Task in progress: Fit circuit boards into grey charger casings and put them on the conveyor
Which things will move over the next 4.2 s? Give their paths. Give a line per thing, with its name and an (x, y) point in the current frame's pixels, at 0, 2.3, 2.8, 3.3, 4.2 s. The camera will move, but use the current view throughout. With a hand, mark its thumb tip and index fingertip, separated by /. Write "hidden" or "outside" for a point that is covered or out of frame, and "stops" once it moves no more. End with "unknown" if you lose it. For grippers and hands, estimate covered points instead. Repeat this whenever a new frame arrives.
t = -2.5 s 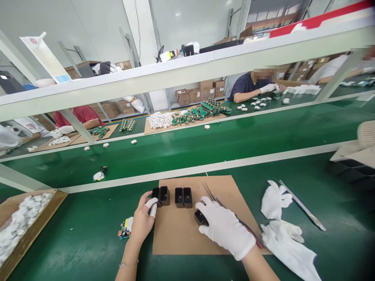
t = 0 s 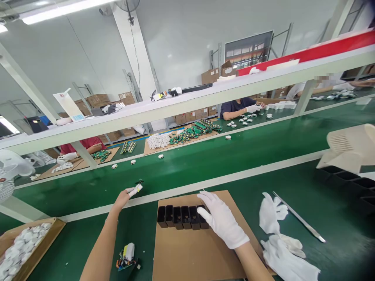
grey charger casing: (162, 216) (162, 216) (153, 219) (147, 209) (146, 218)
circuit board with wired black plug cap: (136, 190) hidden (186, 218) (171, 232) (167, 205)
left hand: (136, 186)/(137, 187) (153, 269)/(178, 280) (161, 225)/(160, 207) (150, 217)/(152, 214) (154, 225)/(144, 199)
right hand: (200, 207)/(198, 197) (184, 239)/(171, 216) (206, 202)/(195, 199) (200, 213)/(194, 204) (220, 194)/(200, 184)

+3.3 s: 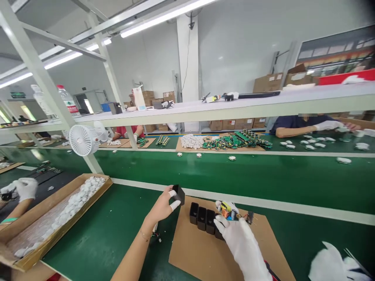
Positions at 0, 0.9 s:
grey charger casing: (178, 194) (188, 198)
circuit board with wired black plug cap: (229, 211) (231, 203)
left hand: (179, 203)/(181, 201) (190, 208)/(187, 183)
right hand: (233, 220)/(227, 209) (270, 207)/(242, 190)

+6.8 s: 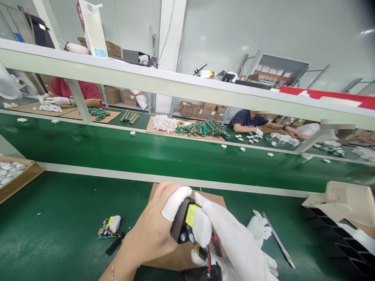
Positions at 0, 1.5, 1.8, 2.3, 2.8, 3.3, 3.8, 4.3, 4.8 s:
grey charger casing: (183, 221) (173, 183) (176, 187) (111, 195) (95, 199) (78, 198) (153, 207) (173, 208) (177, 204)
circuit board with wired black plug cap: hidden hidden hidden hidden hidden hidden (158, 209) (180, 208) (187, 222)
left hand: (184, 220)/(194, 192) (161, 170)/(177, 170) (162, 170)/(180, 171) (116, 189)/(113, 178) (102, 196)/(100, 183) (91, 198)/(89, 187) (159, 206)/(163, 182) (177, 214)/(184, 186) (175, 208)/(197, 203)

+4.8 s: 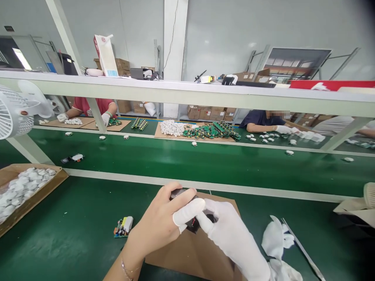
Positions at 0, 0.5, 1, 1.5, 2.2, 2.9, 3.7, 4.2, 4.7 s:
grey charger casing: (183, 205) (184, 209) (184, 207) (187, 207) (188, 208) (189, 212) (173, 184) stops
left hand: (181, 209)/(201, 203) (179, 212)/(196, 195) (180, 211)/(197, 194) (183, 215)/(199, 198) (187, 212)/(202, 203) (187, 219)/(201, 197) (161, 173)/(173, 168) (159, 172)/(175, 170) (165, 175)/(179, 174)
right hand: (198, 211)/(200, 224) (200, 209)/(200, 221) (196, 212)/(193, 204) (201, 216)/(188, 190) (197, 211)/(188, 184) (188, 198)/(184, 185) (225, 183)/(196, 168) (224, 181)/(200, 170) (234, 184)/(213, 171)

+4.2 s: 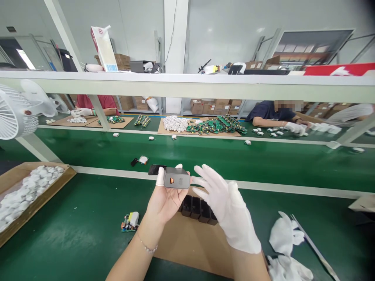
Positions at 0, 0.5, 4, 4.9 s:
grey charger casing: (176, 179) (179, 179) (161, 211) (168, 201)
left hand: (163, 169)/(179, 166) (169, 171)/(183, 170) (147, 178)/(173, 191) (154, 173)/(180, 186)
right hand: (232, 178)/(205, 166) (243, 181)/(219, 167) unknown

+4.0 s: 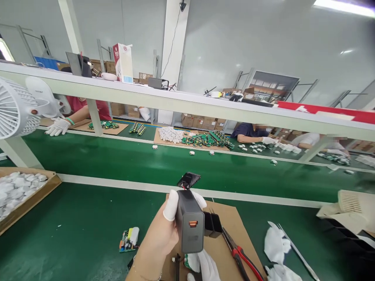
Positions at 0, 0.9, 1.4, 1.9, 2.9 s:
grey charger casing: (190, 222) (194, 211) (198, 207) (199, 204) (188, 205)
left hand: (175, 188)/(196, 202) (180, 184)/(201, 196) (186, 187)/(203, 194) (185, 189)/(200, 199) (186, 188)/(204, 197)

